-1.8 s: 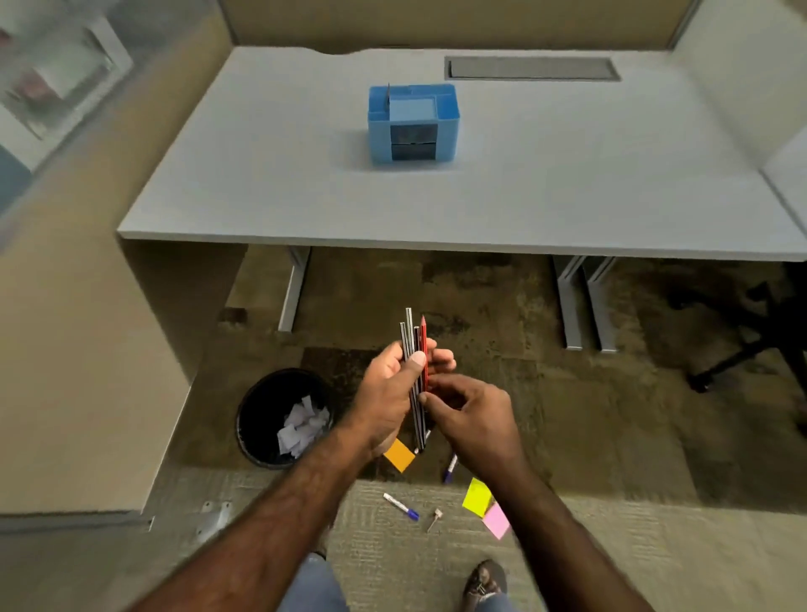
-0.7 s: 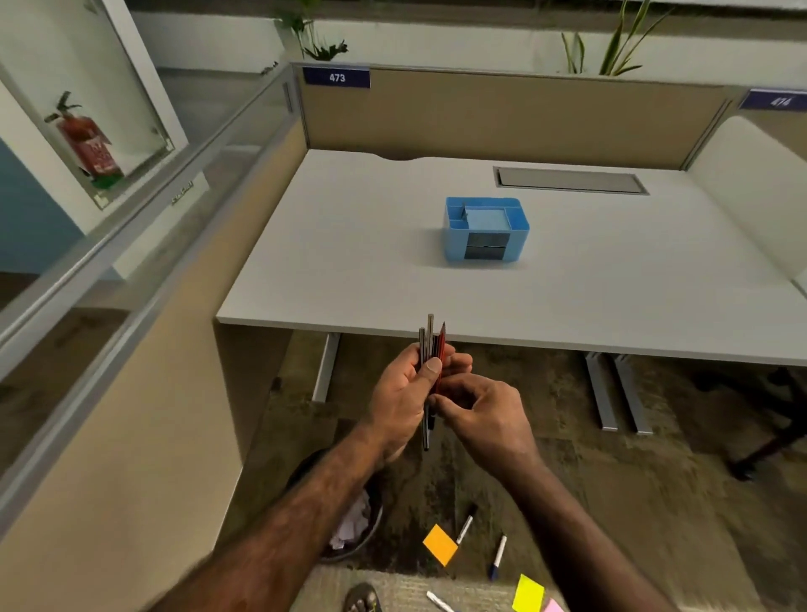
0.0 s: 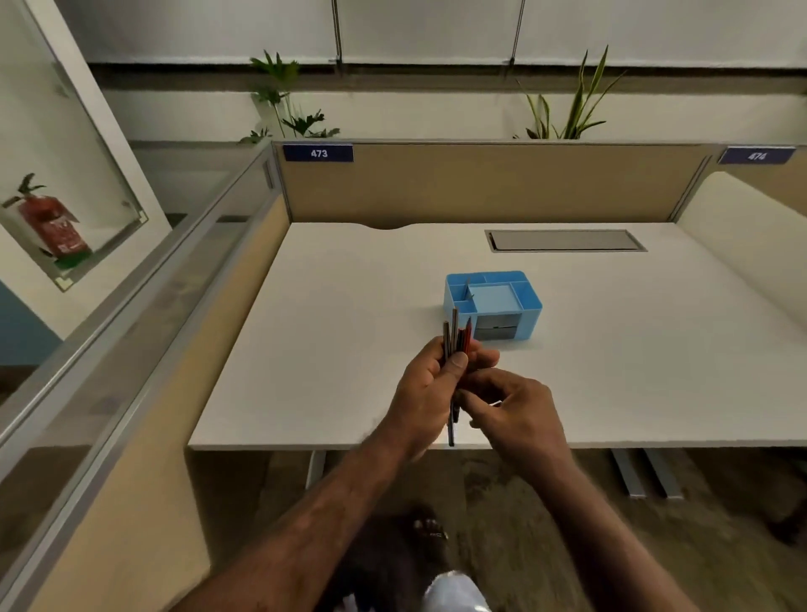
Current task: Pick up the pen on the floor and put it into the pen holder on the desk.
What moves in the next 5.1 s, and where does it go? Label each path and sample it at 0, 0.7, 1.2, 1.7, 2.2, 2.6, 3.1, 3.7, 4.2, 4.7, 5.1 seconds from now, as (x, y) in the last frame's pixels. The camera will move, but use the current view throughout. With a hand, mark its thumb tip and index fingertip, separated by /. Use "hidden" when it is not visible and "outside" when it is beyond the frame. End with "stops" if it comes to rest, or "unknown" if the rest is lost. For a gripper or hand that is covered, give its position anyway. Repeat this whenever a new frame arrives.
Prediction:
bunch of pencils: (454, 368) (470, 223) (465, 236) (466, 243) (457, 265) (457, 277) (461, 284) (464, 268) (461, 276) (461, 287) (461, 287)
left hand: (457, 353)/(475, 345) (470, 208)/(485, 200) (461, 225)/(474, 225) (469, 228)/(480, 233) (446, 237)/(454, 236) (447, 275)/(441, 264) (461, 277)/(458, 271) (461, 244)/(457, 238) (459, 247)/(455, 239) (456, 270)/(454, 261) (451, 307)/(448, 296)
right hand: (458, 391)/(455, 378) (472, 237)/(473, 231) (461, 254)/(463, 247) (463, 261)/(467, 259) (464, 263)/(472, 259) (469, 262)/(476, 257) (466, 270)/(469, 263) (469, 237)/(470, 234) (467, 241)/(469, 239) (473, 250)/(473, 254) (467, 290)/(474, 286)

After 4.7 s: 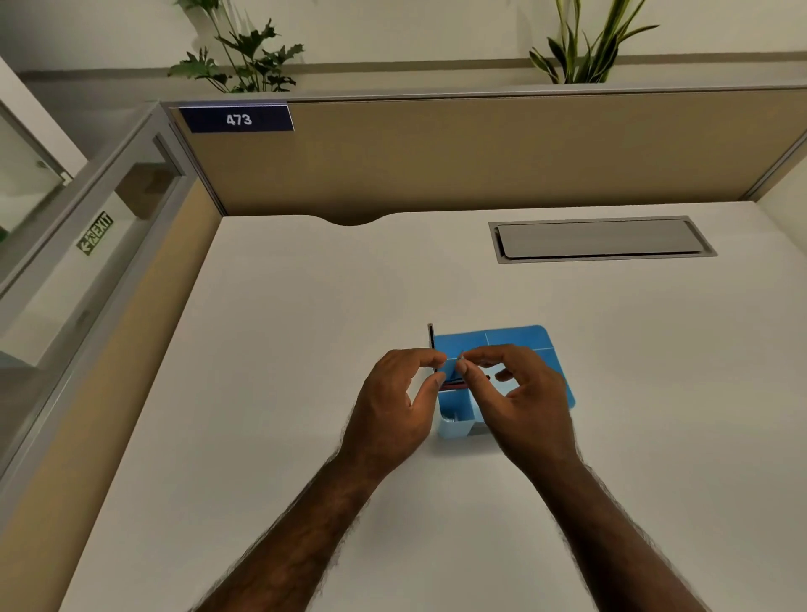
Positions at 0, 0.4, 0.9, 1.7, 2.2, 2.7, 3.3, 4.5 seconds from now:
left hand: (441, 379)/(437, 357) (428, 480)/(424, 450) outside outside outside outside outside outside
right hand: (468, 364)/(470, 357) (456, 464)/(468, 449) outside outside outside outside outside outside

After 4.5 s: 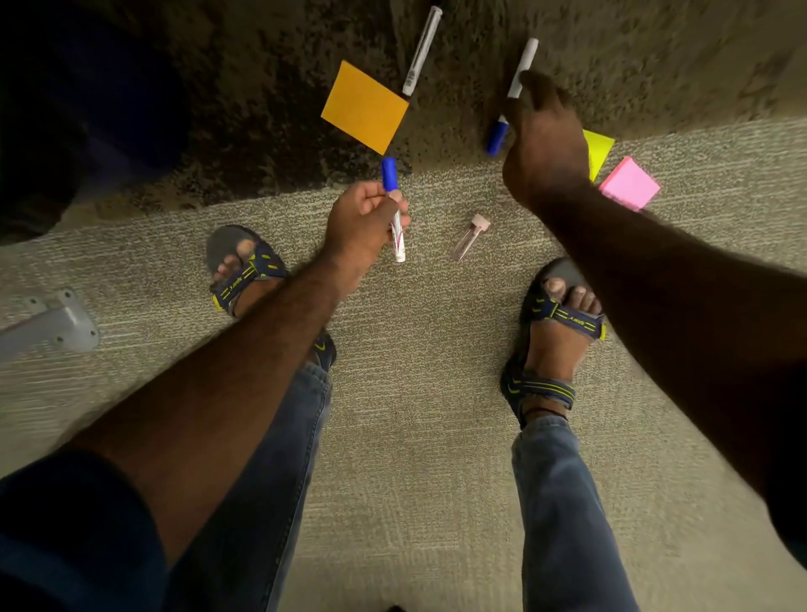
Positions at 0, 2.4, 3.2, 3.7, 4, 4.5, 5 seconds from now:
white marker with blue cap: (395, 211) (339, 132) (171, 95) hidden hidden hidden hidden
white marker with blue cap: (512, 96) (351, 116) (220, 49) hidden hidden hidden hidden
white marker with black cap: (426, 40) (428, 35) (260, 54) hidden hidden hidden hidden
left hand: (396, 198)/(393, 192) (354, 132)/(353, 103) outside unknown
right hand: (529, 150)/(506, 106) (406, 52)/(418, 61) (123, 68)/(145, 16) unknown

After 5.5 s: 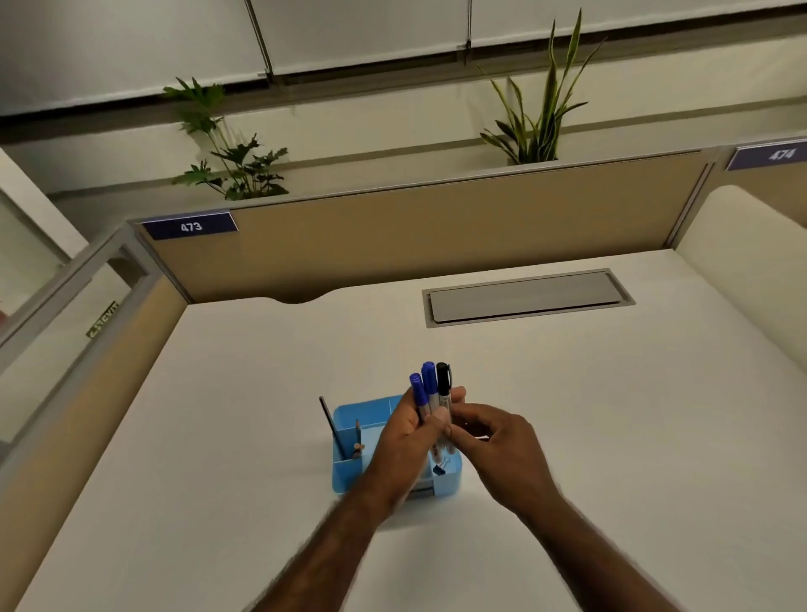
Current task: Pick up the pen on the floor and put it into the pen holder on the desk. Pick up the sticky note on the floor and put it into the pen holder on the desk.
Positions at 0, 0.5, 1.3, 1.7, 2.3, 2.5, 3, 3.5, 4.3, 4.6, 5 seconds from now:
white marker with blue cap: (434, 404) (433, 416) (434, 429) (434, 429) (434, 429) (434, 429) hidden hidden hidden hidden hidden
white marker with black cap: (445, 408) (441, 411) (444, 434) (444, 434) (444, 434) (444, 434) hidden hidden hidden hidden hidden
left hand: (440, 406)/(443, 383) (441, 416)/(441, 395) (429, 505)/(421, 468) outside outside outside outside outside outside outside outside
right hand: (446, 422)/(442, 406) (445, 429)/(437, 414) (456, 487)/(465, 460) outside outside outside outside outside outside outside outside

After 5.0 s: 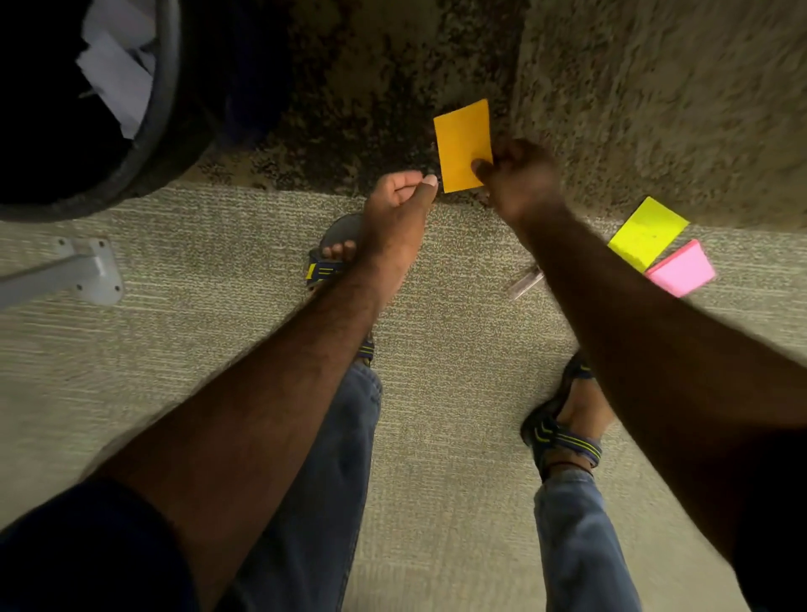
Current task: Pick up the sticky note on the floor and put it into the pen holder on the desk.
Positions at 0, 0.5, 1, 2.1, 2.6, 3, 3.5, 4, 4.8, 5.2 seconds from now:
orange sticky note: (463, 145) (476, 220) (554, 240) (556, 271) (562, 283) (564, 284) (566, 278) (635, 262) hidden hidden
yellow sticky note: (648, 233) (648, 233) (641, 236) (576, 274) (572, 275) (572, 276) (574, 271) (649, 251) hidden hidden
pink sticky note: (682, 270) (682, 270) (682, 270) (682, 270) (682, 270) (679, 275) (666, 285) (753, 297) hidden hidden
left hand: (432, 186)/(420, 185) (485, 210)/(491, 208) (561, 231)/(563, 229) (593, 221)/(612, 261) (579, 273)/(584, 268) (582, 274)/(585, 269) (583, 268)/(587, 266) (664, 242)/(678, 241) unknown
right hand: (476, 165)/(481, 174) (517, 233)/(513, 231) (635, 254)/(680, 220) (617, 247)/(608, 237) (680, 269)/(695, 238) (658, 298)/(706, 254) (682, 281)/(707, 265) outside unknown

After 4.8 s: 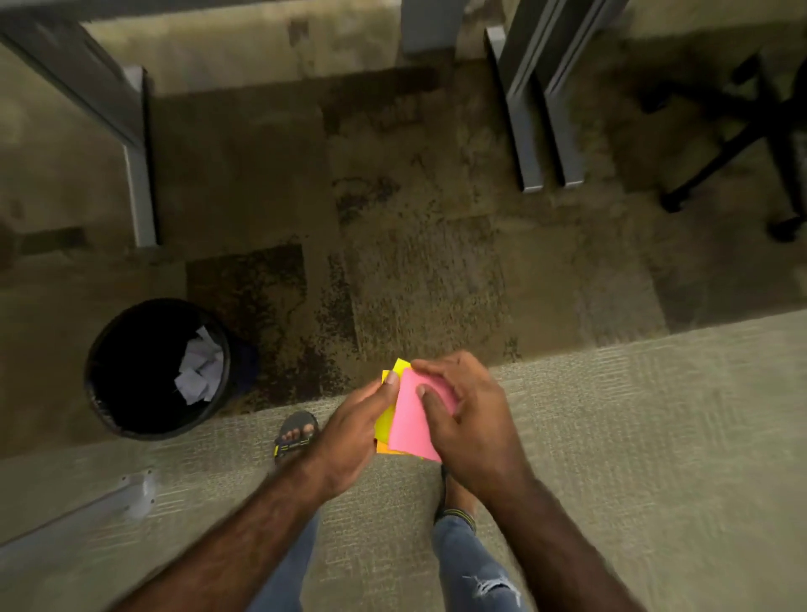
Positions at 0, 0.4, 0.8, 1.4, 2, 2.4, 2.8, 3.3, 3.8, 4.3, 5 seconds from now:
orange sticky note: (391, 419) (449, 429) (549, 349) (458, 55) outside outside hidden outside outside outside outside
yellow sticky note: (395, 404) (451, 405) (562, 317) (482, 5) outside hidden hidden outside outside outside outside
pink sticky note: (422, 414) (562, 456) outside hidden hidden hidden hidden outside outside outside outside
left hand: (399, 378)/(426, 380) (498, 420)/(487, 385) (669, 331)/(594, 280) outside unknown
right hand: (427, 389)/(415, 365) (505, 393)/(508, 359) (744, 326)/(727, 258) outside unknown

